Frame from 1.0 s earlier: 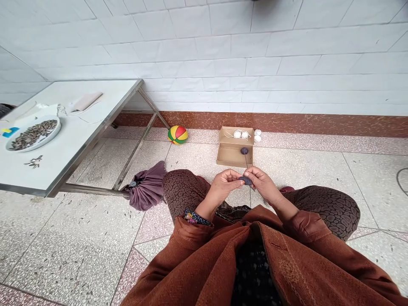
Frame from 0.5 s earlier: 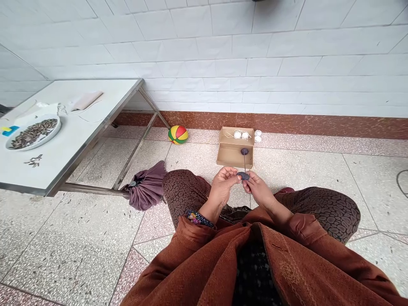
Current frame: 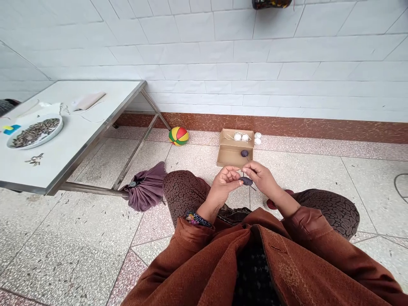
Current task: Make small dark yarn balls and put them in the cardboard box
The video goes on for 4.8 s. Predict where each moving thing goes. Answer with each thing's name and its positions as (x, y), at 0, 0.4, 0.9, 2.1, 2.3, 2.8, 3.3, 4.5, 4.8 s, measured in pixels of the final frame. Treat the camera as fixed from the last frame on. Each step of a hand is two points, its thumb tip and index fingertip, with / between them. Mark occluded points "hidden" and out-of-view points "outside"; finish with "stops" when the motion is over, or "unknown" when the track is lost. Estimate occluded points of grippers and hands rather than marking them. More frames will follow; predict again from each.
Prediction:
small dark yarn ball: (247, 181) (237, 176) (238, 173) (242, 180) (243, 178) (237, 181) (241, 176) (245, 181) (236, 175)
left hand: (244, 182)/(238, 171) (239, 178)/(232, 170) (236, 173)/(228, 165) (243, 182)/(238, 173) (246, 182)/(241, 178) (248, 185)/(235, 181) (245, 183)/(244, 172) (249, 185)/(246, 176) (239, 178)/(233, 173)
right hand: (242, 171)/(242, 175) (237, 182)/(235, 186) (233, 184)/(234, 189) (244, 172)/(242, 177) (244, 171)/(242, 174) (238, 176)/(238, 181) (241, 173)/(242, 177) (247, 176)/(246, 179) (244, 184)/(241, 186)

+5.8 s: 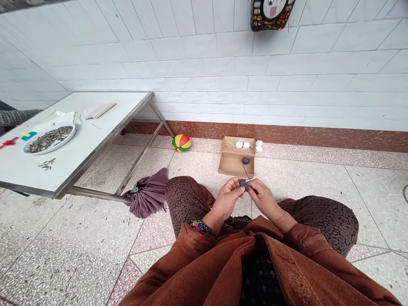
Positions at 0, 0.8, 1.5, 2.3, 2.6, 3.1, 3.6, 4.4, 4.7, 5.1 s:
small dark yarn ball: (243, 184) (244, 184) (246, 189) (243, 181) (236, 180) (235, 181) (250, 194) (247, 191) (240, 185) (246, 191)
left hand: (247, 188)/(245, 180) (247, 188)/(243, 178) (248, 192)/(242, 178) (246, 185)/(242, 175) (240, 184)/(236, 178) (238, 185)/(234, 179) (252, 200)/(249, 184) (249, 195)/(244, 181) (244, 189)/(241, 180) (249, 194)/(244, 184)
right hand: (247, 188)/(245, 191) (245, 179)/(243, 183) (244, 176)/(243, 179) (246, 182)/(245, 186) (243, 195)/(241, 199) (238, 205)/(238, 210) (248, 177)/(249, 180) (245, 183)/(246, 186) (243, 195)/(244, 199) (243, 186)/(242, 189)

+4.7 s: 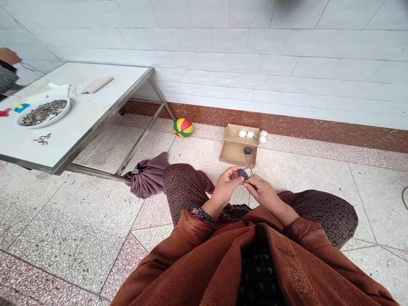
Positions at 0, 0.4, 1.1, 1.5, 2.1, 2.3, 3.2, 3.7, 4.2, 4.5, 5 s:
small dark yarn ball: (243, 174) (248, 182) (253, 181) (243, 175) (245, 175) (242, 176) (249, 146) (252, 127) (251, 125) (252, 128) (250, 131)
left hand: (246, 179)/(244, 170) (252, 185)/(247, 174) (255, 185)/(251, 172) (247, 178)/(244, 173) (247, 178)/(241, 172) (248, 179)/(241, 175) (251, 149)/(243, 146) (254, 129)/(245, 127) (254, 126)/(246, 126) (254, 129)/(248, 127) (252, 132)/(250, 125)
right hand: (245, 184)/(245, 189) (246, 176)/(245, 179) (250, 173)/(251, 176) (247, 188)/(245, 191) (244, 184)/(243, 188) (243, 181)/(242, 184) (251, 149)/(250, 152) (253, 121)/(252, 126) (255, 123)/(253, 126) (253, 129)/(253, 133) (255, 129)/(254, 133)

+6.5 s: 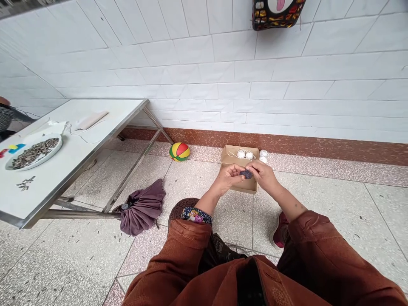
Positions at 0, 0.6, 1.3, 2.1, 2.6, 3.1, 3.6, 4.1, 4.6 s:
small dark yarn ball: (246, 174) (246, 174) (244, 176) (244, 177) (240, 169) (242, 176) (244, 175) (236, 168) (236, 173)
left hand: (246, 177)/(243, 171) (247, 178)/(242, 172) (243, 179)/(239, 174) (244, 180)/(239, 174) (240, 172)/(237, 167) (243, 176)/(239, 173) (246, 177)/(240, 174) (238, 170)/(236, 166) (242, 177)/(237, 172)
right hand: (247, 167)/(244, 170) (247, 165)/(246, 169) (243, 167)/(241, 171) (242, 169)/(242, 171) (239, 173)/(239, 175) (240, 170)/(239, 173) (242, 169)/(242, 172) (241, 173)/(241, 175) (241, 176)/(239, 178)

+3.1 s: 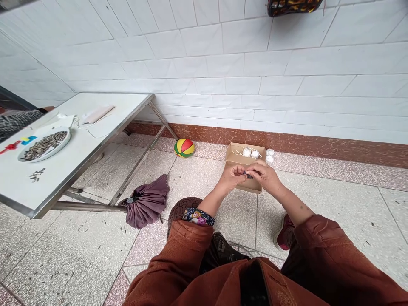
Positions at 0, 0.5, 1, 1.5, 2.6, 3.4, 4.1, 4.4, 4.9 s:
small dark yarn ball: (249, 176) (251, 176) (243, 167) (243, 173) (252, 174) (249, 175) (241, 170) (250, 178) (242, 174)
right hand: (247, 170)/(246, 173) (250, 169)/(249, 172) (248, 173)/(248, 175) (248, 176)/(246, 178) (253, 167)/(253, 169) (251, 168)/(251, 171) (246, 179)/(245, 181) (250, 170)/(249, 173) (247, 177)/(247, 180)

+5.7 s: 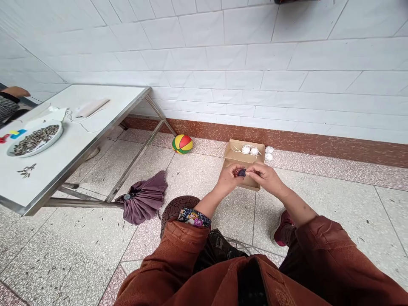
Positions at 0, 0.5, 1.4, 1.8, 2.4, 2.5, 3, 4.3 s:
small dark yarn ball: (242, 173) (248, 173) (243, 169) (239, 167) (237, 166) (239, 168) (248, 174) (248, 177)
left hand: (246, 178)/(244, 169) (251, 179)/(250, 167) (247, 176)/(247, 166) (243, 170)/(242, 166) (241, 167)/(239, 164) (244, 171)/(242, 167) (250, 177)/(245, 171) (249, 181)/(246, 175)

